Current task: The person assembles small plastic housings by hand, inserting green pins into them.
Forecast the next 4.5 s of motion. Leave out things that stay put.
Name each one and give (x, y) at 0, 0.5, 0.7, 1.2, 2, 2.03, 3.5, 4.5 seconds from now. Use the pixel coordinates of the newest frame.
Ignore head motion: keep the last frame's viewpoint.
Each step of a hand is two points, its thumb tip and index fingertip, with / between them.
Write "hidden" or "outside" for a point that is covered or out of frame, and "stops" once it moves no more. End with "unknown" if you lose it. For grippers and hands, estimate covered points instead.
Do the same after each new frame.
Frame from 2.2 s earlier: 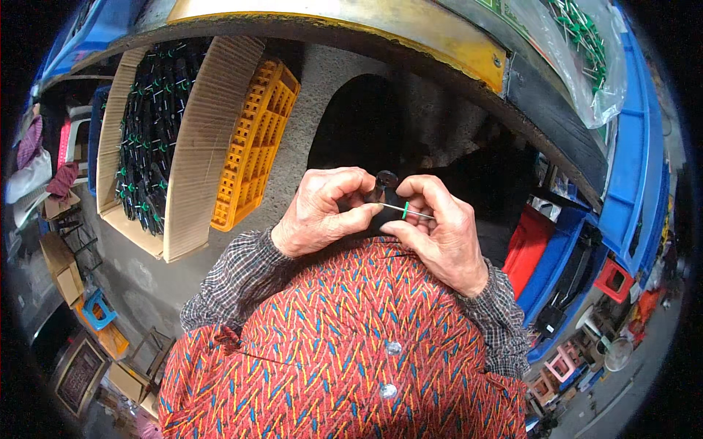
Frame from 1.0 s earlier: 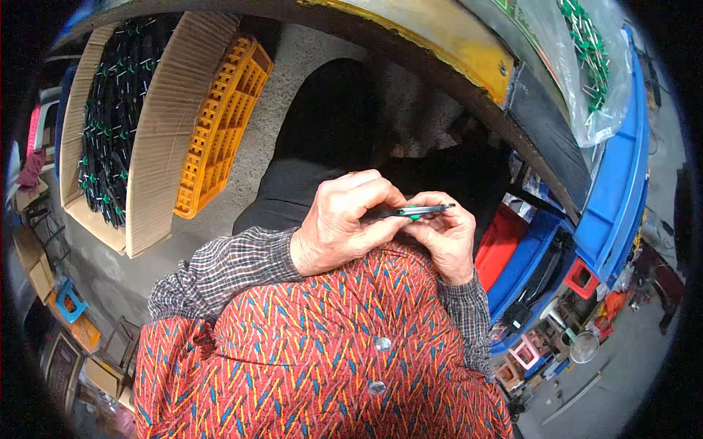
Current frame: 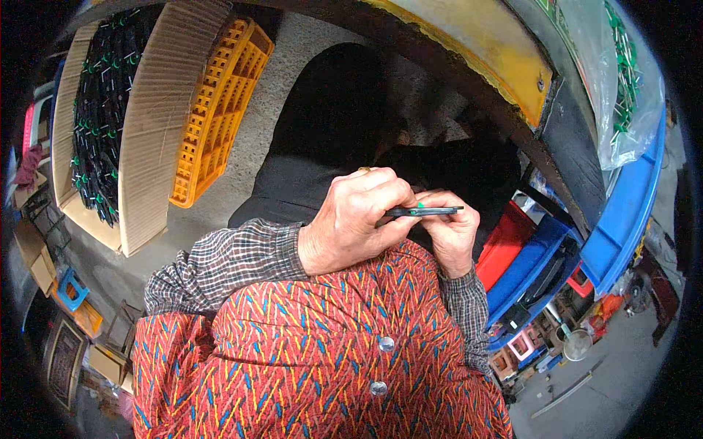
black plastic housing half: (413, 212) (412, 212) (411, 212) (413, 209) (437, 233) (434, 233) (423, 231) (430, 231)
metal pin with green wheel: (421, 206) (420, 208) (420, 207) (421, 210) (444, 243) (445, 242) (437, 243) (446, 245)
left hand: (412, 216)/(405, 207) (411, 217)/(404, 207) (410, 217)/(403, 208) (415, 220)/(422, 192) (437, 248)/(445, 235) (435, 248)/(444, 234) (425, 250)/(430, 235) (437, 254)/(437, 236)
right hand: (418, 213)/(417, 205) (420, 212)/(416, 206) (420, 212)/(417, 205) (429, 213)/(425, 208) (460, 252)/(464, 243) (476, 256)/(480, 247) (604, 231)/(604, 243) (633, 288)/(637, 279)

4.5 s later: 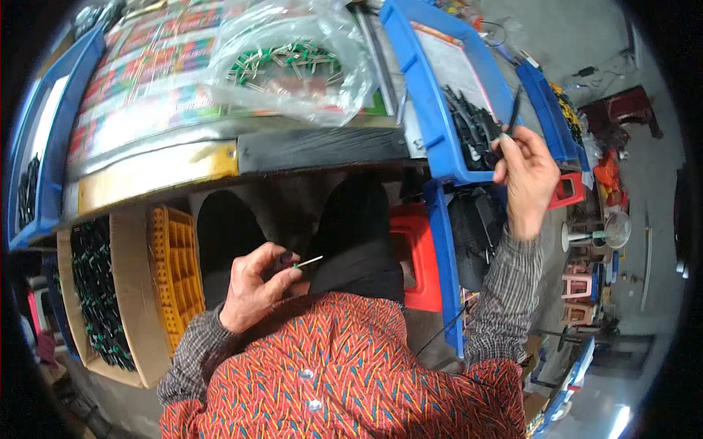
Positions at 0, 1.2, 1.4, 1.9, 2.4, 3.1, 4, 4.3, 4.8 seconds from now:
black plastic housing half: (281, 261) (290, 260) (292, 258) (295, 255) (296, 261) (294, 263) (297, 266) (297, 263) (299, 260)
black housing half with green insert: (511, 123) (352, 235) (352, 233) (349, 236) (345, 239) (345, 242) (343, 245) (345, 244) (347, 240)
left hand: (297, 272)/(291, 262) (307, 270)/(303, 257) (308, 266)/(303, 254) (310, 263)/(305, 249) (309, 267)/(306, 252) (308, 266)/(303, 251) (309, 270)/(304, 259) stops
right hand: (504, 137)/(504, 129) (348, 248)/(338, 239) (347, 244)/(338, 236) (342, 248)/(334, 242) (339, 251)/(331, 245) (336, 252)/(332, 245) (335, 254)/(331, 248) (336, 253)/(332, 247) (340, 249)/(336, 244)

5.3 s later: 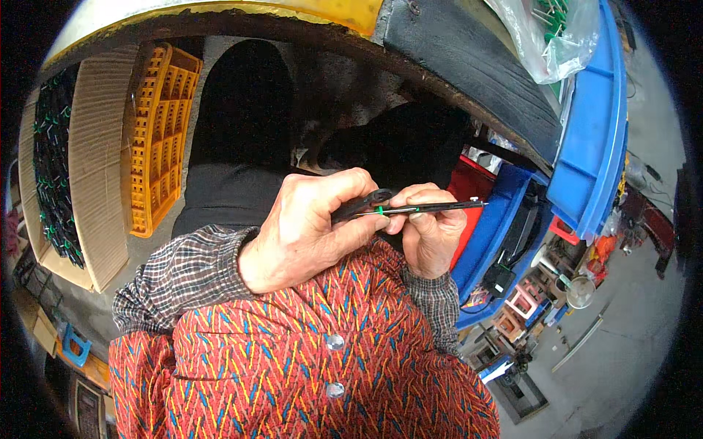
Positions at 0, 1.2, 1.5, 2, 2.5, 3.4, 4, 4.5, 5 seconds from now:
black plastic housing half: (360, 204) (368, 226) hidden hidden hidden (332, 187) (325, 177) stops
metal pin with green wheel: (381, 210) hidden hidden (374, 227) (377, 224) (357, 196) (355, 184) (355, 177) (360, 170)
black housing half with green insert: (428, 207) (405, 213) (393, 210) (379, 214) (379, 217) (389, 192) (392, 177) (386, 173) (388, 161)
left hand: (373, 222)/(371, 206) (360, 240)/(366, 221) (345, 238)/(363, 228) (341, 246)/(360, 232) (341, 244)/(364, 231) (349, 204)/(352, 189) (351, 171)/(357, 176) (346, 160)/(365, 153) (349, 157)/(369, 128)
right hand: (416, 216)/(410, 201) (394, 223)/(392, 214) (388, 224)/(381, 216) (385, 223)/(372, 221) (386, 219)/(372, 204) (394, 197)/(376, 186) (387, 187)/(375, 183) (386, 175)/(374, 169) (341, 198)/(380, 154)

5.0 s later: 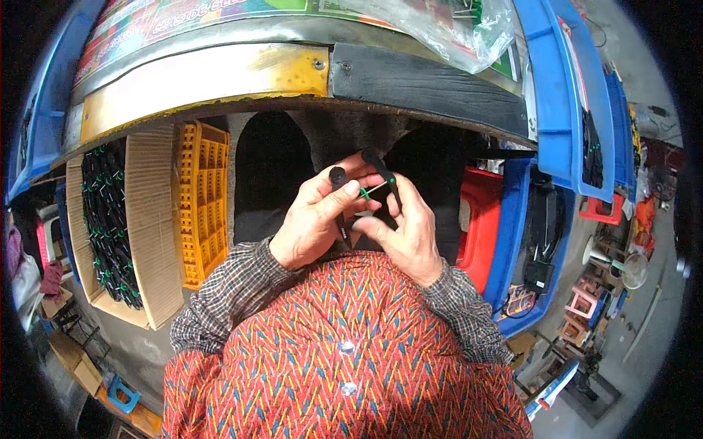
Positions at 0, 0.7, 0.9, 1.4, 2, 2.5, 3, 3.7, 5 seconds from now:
black plastic housing half: (339, 204) (337, 196) (338, 194) (343, 198) (337, 195) (334, 191) (331, 188) (338, 212) (328, 220)
metal pin with green wheel: (366, 193) (374, 190) (372, 187) (377, 190) (373, 190) (373, 187) (362, 197) (348, 210) (342, 210)
black housing half with green insert: (390, 183) (394, 174) (394, 173) (396, 172) (388, 172) (376, 179) (348, 182) (356, 203) (350, 205)
left hand: (353, 184)/(366, 160) (370, 194)/(375, 138) (364, 183)/(375, 133) (372, 187)/(381, 133) (372, 184)/(377, 140) (374, 179)/(370, 151) (377, 182)/(359, 176) (342, 196)/(342, 170) (331, 190)/(340, 186)
right hand: (357, 220)/(384, 180) (358, 224)/(401, 160) (355, 223)/(400, 159) (360, 221)/(402, 160) (357, 227)/(388, 167) (361, 227)/(376, 180) (359, 229)/(366, 200) (360, 218)/(360, 217) (348, 217)/(349, 231)

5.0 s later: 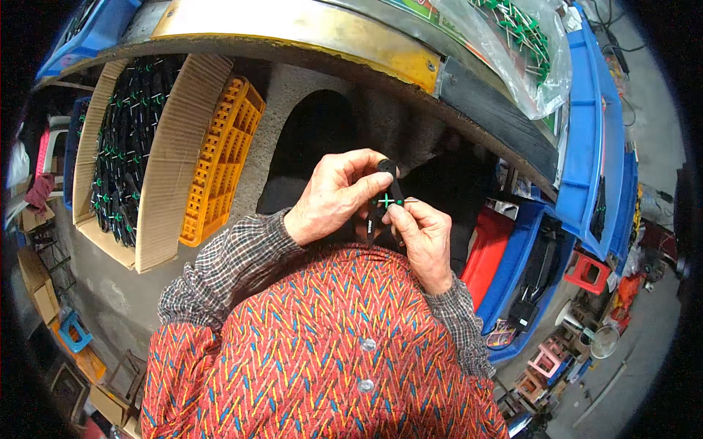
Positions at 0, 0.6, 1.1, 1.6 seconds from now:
right hand: (392, 208)/(386, 222) (393, 200)/(387, 206) (384, 210)/(383, 192) (380, 206)/(378, 198)

